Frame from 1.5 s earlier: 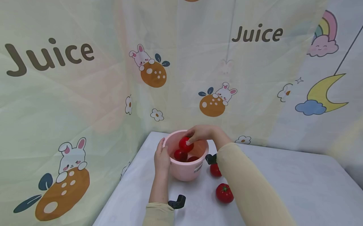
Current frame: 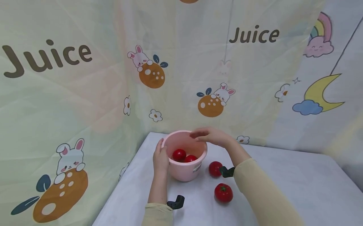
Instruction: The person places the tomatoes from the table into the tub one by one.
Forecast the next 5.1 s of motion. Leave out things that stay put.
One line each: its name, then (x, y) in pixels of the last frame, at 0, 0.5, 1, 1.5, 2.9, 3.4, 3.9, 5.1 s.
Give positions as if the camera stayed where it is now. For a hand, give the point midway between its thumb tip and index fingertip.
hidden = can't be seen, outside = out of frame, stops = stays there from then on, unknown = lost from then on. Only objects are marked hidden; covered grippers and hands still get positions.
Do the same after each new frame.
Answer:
red tomato: (216, 169) (216, 169) (216, 169) (216, 169) (216, 169) (217, 167) (218, 163) (225, 136)
right hand: (193, 138) (210, 144) (216, 160) (216, 164) (217, 168) (218, 165) (220, 161) (227, 134)

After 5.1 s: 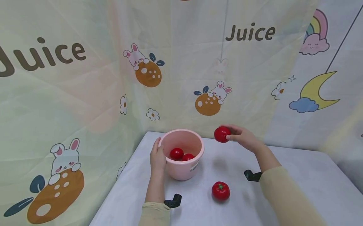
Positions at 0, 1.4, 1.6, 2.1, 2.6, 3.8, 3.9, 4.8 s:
red tomato: (222, 134) (196, 132) (192, 133) (185, 140) (183, 146) (180, 152) stops
right hand: (224, 133) (196, 130) (193, 131) (185, 138) (182, 144) (186, 140) (189, 138) (216, 149)

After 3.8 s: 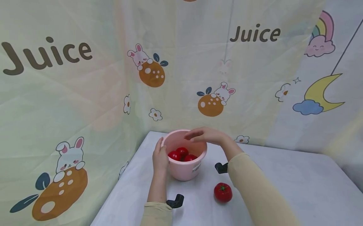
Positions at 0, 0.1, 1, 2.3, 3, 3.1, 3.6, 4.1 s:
right hand: (189, 140) (192, 139) (219, 150) (221, 186) (222, 188) (222, 189) (223, 190) (223, 185)

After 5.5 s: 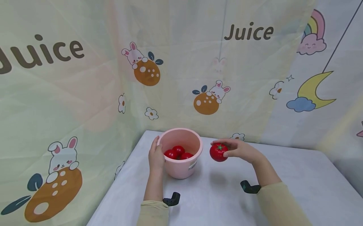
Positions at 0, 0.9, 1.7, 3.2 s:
red tomato with green stem: (219, 152) (196, 141) (182, 144) (186, 147)
right hand: (219, 150) (195, 138) (181, 142) (201, 144)

